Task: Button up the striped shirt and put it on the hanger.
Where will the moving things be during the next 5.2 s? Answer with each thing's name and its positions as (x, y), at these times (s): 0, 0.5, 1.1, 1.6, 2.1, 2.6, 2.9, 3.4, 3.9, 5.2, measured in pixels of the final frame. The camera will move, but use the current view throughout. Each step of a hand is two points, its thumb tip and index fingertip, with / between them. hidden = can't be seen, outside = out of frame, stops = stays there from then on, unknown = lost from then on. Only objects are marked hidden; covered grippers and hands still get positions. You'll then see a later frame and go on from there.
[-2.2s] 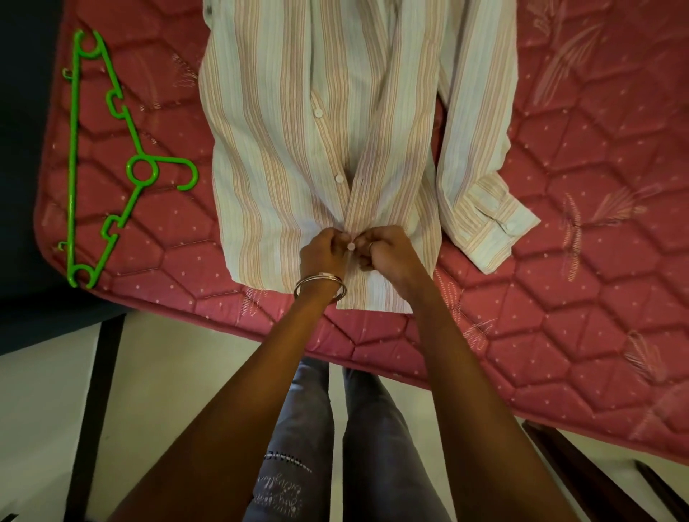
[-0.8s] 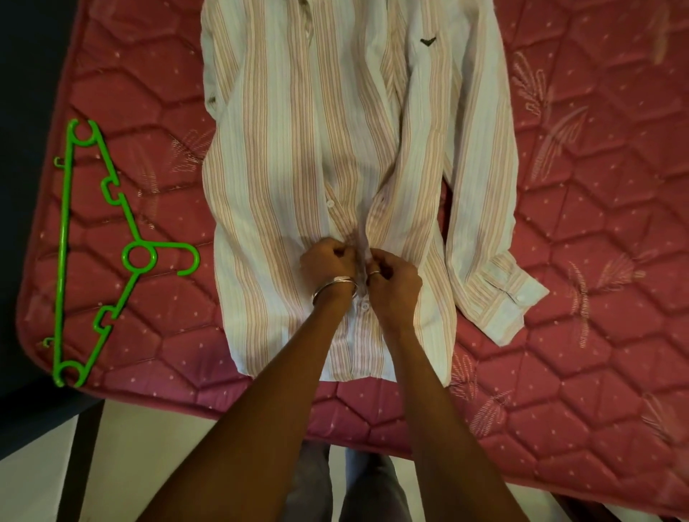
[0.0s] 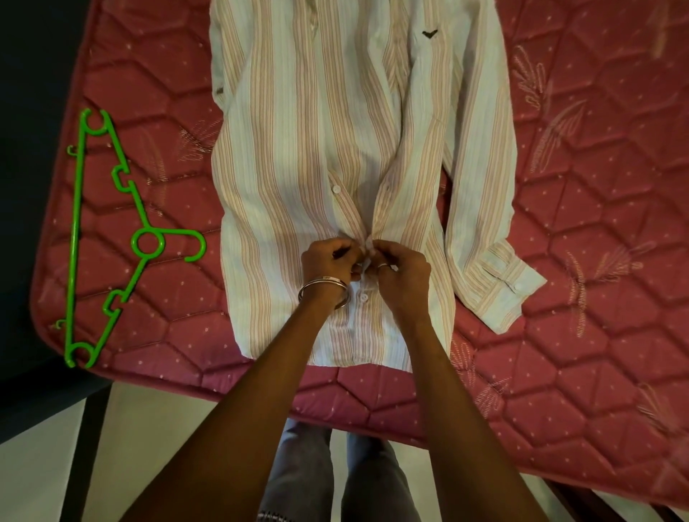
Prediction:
striped button-up shirt: (357, 180) (358, 178) (359, 178) (359, 179) (360, 177) (358, 192) (345, 235) stops
left hand: (357, 249)/(359, 246) (351, 246)/(358, 248) (371, 236)/(359, 250) (353, 239)/(359, 251) (305, 240)/(274, 241) (235, 292)/(229, 297) (233, 358)/(217, 361) (314, 294)/(315, 290) (342, 300)/(339, 297) (346, 292)/(343, 291)
right hand: (374, 250)/(369, 243) (372, 250)/(366, 249) (369, 253)/(370, 248) (378, 247)/(366, 251) (411, 240)/(418, 235) (466, 269)/(463, 278) (451, 344)/(459, 345) (353, 303)/(381, 289) (358, 302)/(358, 290) (354, 308)/(351, 301)

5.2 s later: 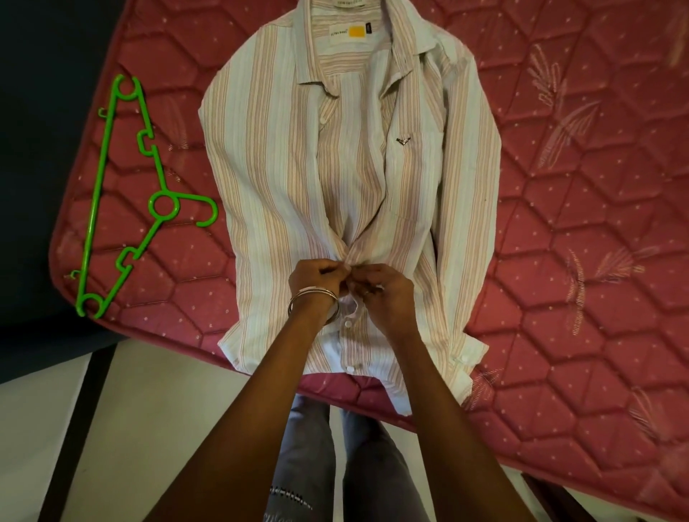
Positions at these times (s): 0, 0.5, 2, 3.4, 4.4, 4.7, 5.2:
left hand: (348, 267)/(345, 267) (342, 273)/(329, 250) (317, 224)/(317, 218) (363, 210)/(366, 208) (346, 211)/(349, 207) (352, 210)/(350, 206) (345, 207)/(340, 194)
right hand: (354, 281)/(352, 275) (354, 272)/(355, 267) (390, 241)/(395, 228) (382, 211)/(378, 211) (361, 214)/(354, 204) (357, 216)/(370, 200) (361, 219)/(360, 208)

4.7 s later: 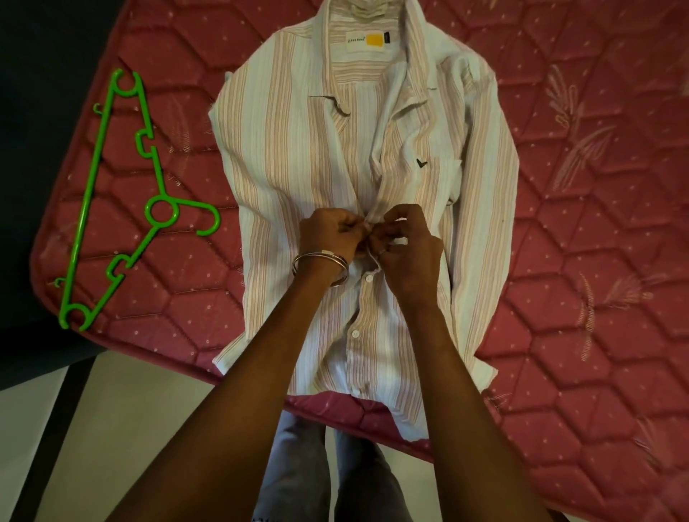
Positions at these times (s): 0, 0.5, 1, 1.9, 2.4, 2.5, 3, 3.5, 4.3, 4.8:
left hand: (366, 226)/(363, 222) (358, 223)/(354, 210) (365, 224)/(345, 196) (361, 172)/(317, 169) (334, 198)/(305, 182) (333, 194)/(323, 173) (352, 176)/(349, 171) (372, 170)/(368, 165) (358, 157)/(358, 146) (351, 170)/(354, 151)
right hand: (372, 234)/(387, 218) (375, 236)/(375, 225) (379, 229)/(379, 229) (387, 185)/(410, 162) (397, 189)/(397, 184) (398, 186)/(397, 184) (378, 187)/(383, 174) (388, 180)/(379, 170) (372, 165)/(373, 155) (381, 178)/(390, 160)

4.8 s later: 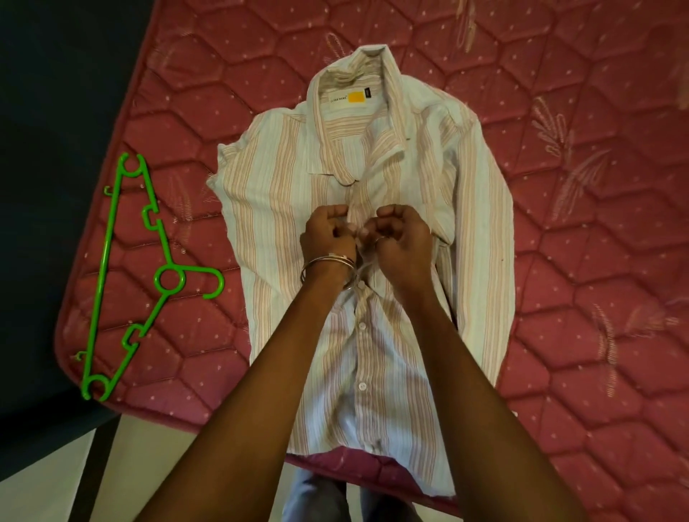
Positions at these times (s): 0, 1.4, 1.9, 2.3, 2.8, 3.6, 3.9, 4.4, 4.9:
striped button-up shirt: (364, 278) (369, 282) (370, 283) (365, 281) (365, 279) (367, 281) (367, 277) (364, 246) (362, 243)
left hand: (342, 227)/(344, 208) (337, 220)/(344, 212) (344, 202)/(344, 205) (363, 165)/(361, 165) (358, 182)/(357, 176) (342, 202)/(344, 199) (328, 133)/(311, 170) (276, 69)/(260, 87) (275, 89)/(276, 86)
right hand: (370, 235)/(378, 217) (389, 218)/(385, 220) (397, 192)/(399, 190) (382, 175)/(382, 160) (373, 187)/(359, 173) (412, 194)/(410, 190) (402, 167)/(409, 194) (445, 73)/(450, 82) (402, 100)/(408, 94)

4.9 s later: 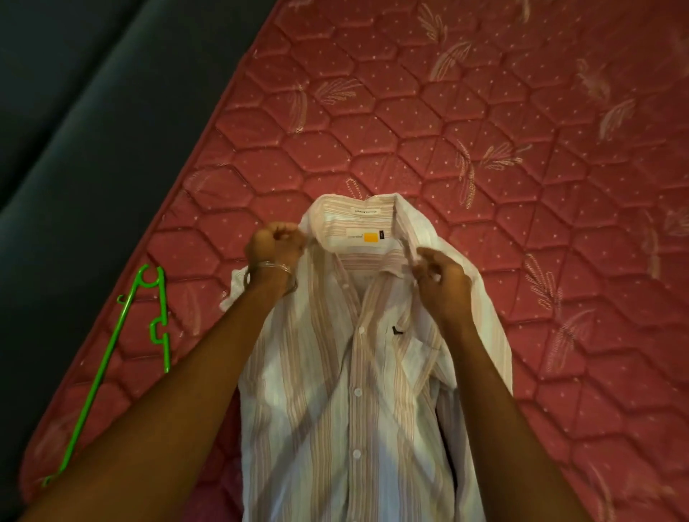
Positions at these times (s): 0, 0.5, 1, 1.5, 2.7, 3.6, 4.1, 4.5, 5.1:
striped button-up shirt: (366, 382) (364, 400) (364, 400) (364, 400) (369, 366) (367, 372) stops
green plastic hanger: (135, 361) (135, 392) (106, 389) (115, 332) (370, 146) (415, 236) (409, 241) (417, 243) (425, 243)
left hand: (300, 235)/(301, 234) (152, 413)/(146, 408) (76, 437)/(80, 427) (44, 384)/(61, 363) (330, 248)/(301, 239) (265, 203)/(269, 208) (260, 195)/(254, 206) (252, 204)/(249, 207) (259, 208)/(246, 199)
right hand: (413, 261)/(418, 250) (260, 369)/(251, 362) (215, 403)/(206, 353) (267, 386)/(255, 357) (458, 146)/(460, 133) (485, 171)/(451, 166) (461, 200)/(449, 171) (479, 191)/(468, 190) (494, 188)/(480, 180)

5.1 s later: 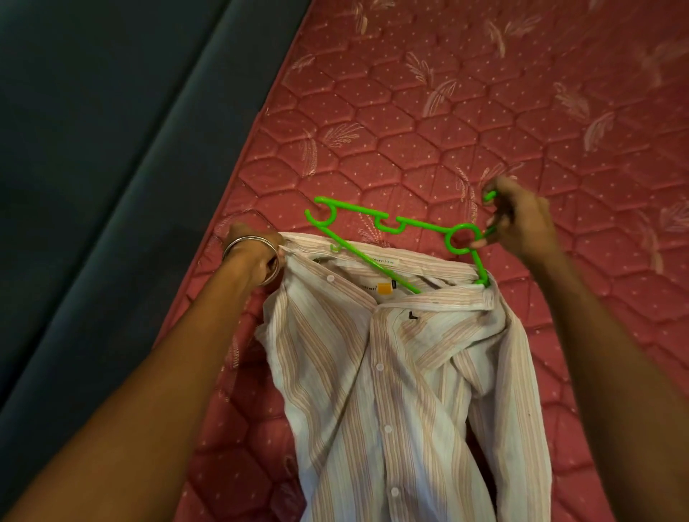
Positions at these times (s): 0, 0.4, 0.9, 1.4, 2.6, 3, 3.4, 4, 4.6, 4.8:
striped button-up shirt: (401, 390) (396, 382) (389, 405) (390, 440) (374, 477) stops
green plastic hanger: (438, 264) (387, 263) (357, 341) stops
left hand: (287, 248)/(277, 241) (333, 230)/(334, 237) (320, 334)/(284, 343) (288, 454)/(274, 398) (327, 391)/(320, 388) (340, 386)/(339, 391) (358, 376)/(355, 367) (357, 381)/(354, 377) (356, 383)/(355, 375) (353, 384)/(352, 374)
right hand: (493, 211)/(479, 204) (393, 216)/(381, 202) (434, 286)/(433, 287) (464, 449)/(471, 442) (384, 395)/(387, 407) (382, 396)/(383, 408) (367, 382)/(371, 393) (366, 379)/(362, 375) (367, 388)/(363, 384) (364, 391)/(365, 386)

